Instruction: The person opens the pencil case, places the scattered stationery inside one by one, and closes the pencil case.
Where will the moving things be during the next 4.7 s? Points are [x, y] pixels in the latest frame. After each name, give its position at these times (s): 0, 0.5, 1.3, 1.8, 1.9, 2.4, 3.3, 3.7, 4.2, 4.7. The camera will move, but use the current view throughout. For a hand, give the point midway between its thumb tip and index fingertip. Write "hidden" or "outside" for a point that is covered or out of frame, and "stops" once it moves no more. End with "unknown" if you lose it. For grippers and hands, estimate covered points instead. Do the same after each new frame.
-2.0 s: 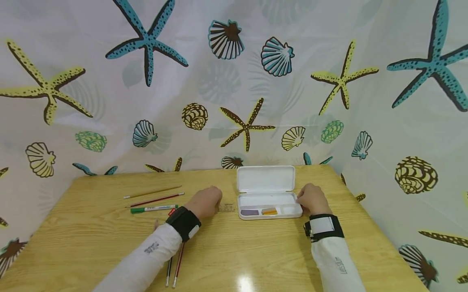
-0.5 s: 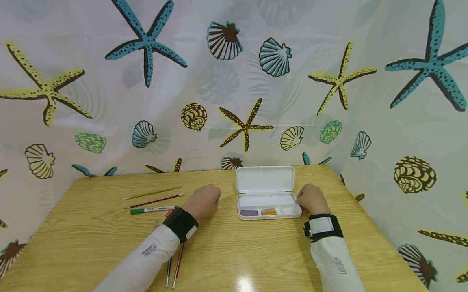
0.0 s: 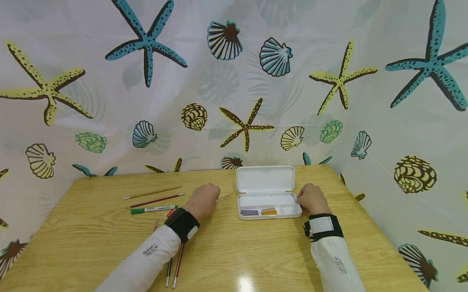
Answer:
clear plastic stencil ruler: [222, 196] [224, 195] [250, 187] [274, 192] [276, 194] [281, 199] [279, 200] [277, 199] stops
left hand: [218, 197] [220, 193] [245, 186] [265, 191] [267, 193] [272, 198] [270, 198] [269, 198] stops

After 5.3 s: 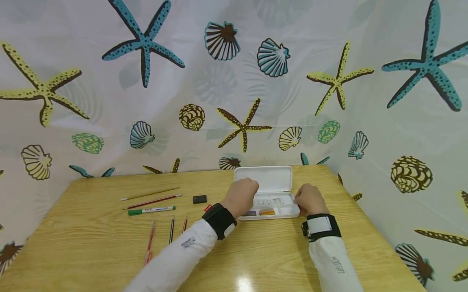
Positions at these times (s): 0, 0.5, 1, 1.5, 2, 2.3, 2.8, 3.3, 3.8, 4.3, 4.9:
black eraser: [200, 199] [200, 199] [200, 199] [200, 199] [204, 198] [204, 198] [204, 198] [205, 198] [206, 196] [222, 194] [261, 197]
left hand: [254, 192] [240, 188] [216, 188] [206, 191] [205, 196] [205, 197] [205, 197] [205, 196] [207, 196] [222, 193] [258, 197]

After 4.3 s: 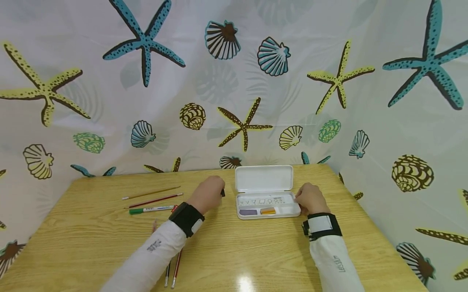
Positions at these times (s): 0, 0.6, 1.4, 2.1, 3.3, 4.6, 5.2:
black eraser: [223, 193] [261, 196] [289, 200] [294, 206] hidden [288, 210] [288, 210]
left hand: [223, 193] [259, 196] [287, 201] [289, 204] [288, 213] [218, 204] [198, 215]

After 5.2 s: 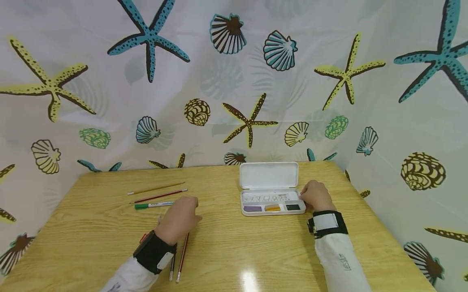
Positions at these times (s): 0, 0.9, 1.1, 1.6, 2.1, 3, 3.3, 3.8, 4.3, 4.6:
red striped pencil: [184, 248] [186, 247] [190, 247] [205, 232] [213, 233] [232, 216] [242, 208] [254, 199] [263, 196] [270, 194]
left hand: [202, 211] [196, 223] [200, 225] [205, 229] [210, 231] [244, 212] [252, 205] [263, 197] [271, 194] [276, 192]

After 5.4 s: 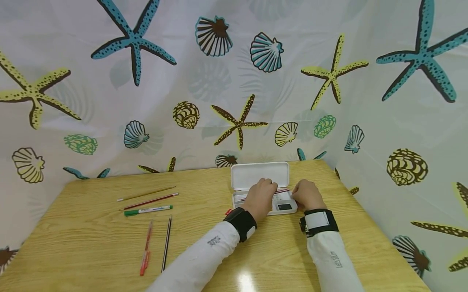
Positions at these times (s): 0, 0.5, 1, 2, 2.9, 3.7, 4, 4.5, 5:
black striped pencil: [166, 247] [166, 247] [166, 247] [166, 247] [166, 247] [158, 251] [173, 235] [186, 232] [199, 209]
left hand: [272, 193] [270, 200] [267, 204] [195, 205] [172, 226] [172, 230] [179, 231] [197, 228] [218, 203]

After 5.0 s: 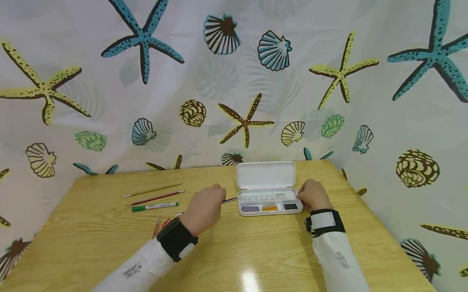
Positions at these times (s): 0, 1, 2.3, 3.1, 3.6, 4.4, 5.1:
black striped pencil: [206, 207] [233, 194] [268, 195] stops
left hand: [223, 201] [244, 194] [278, 194] [272, 198] [259, 198] [220, 201] [164, 215]

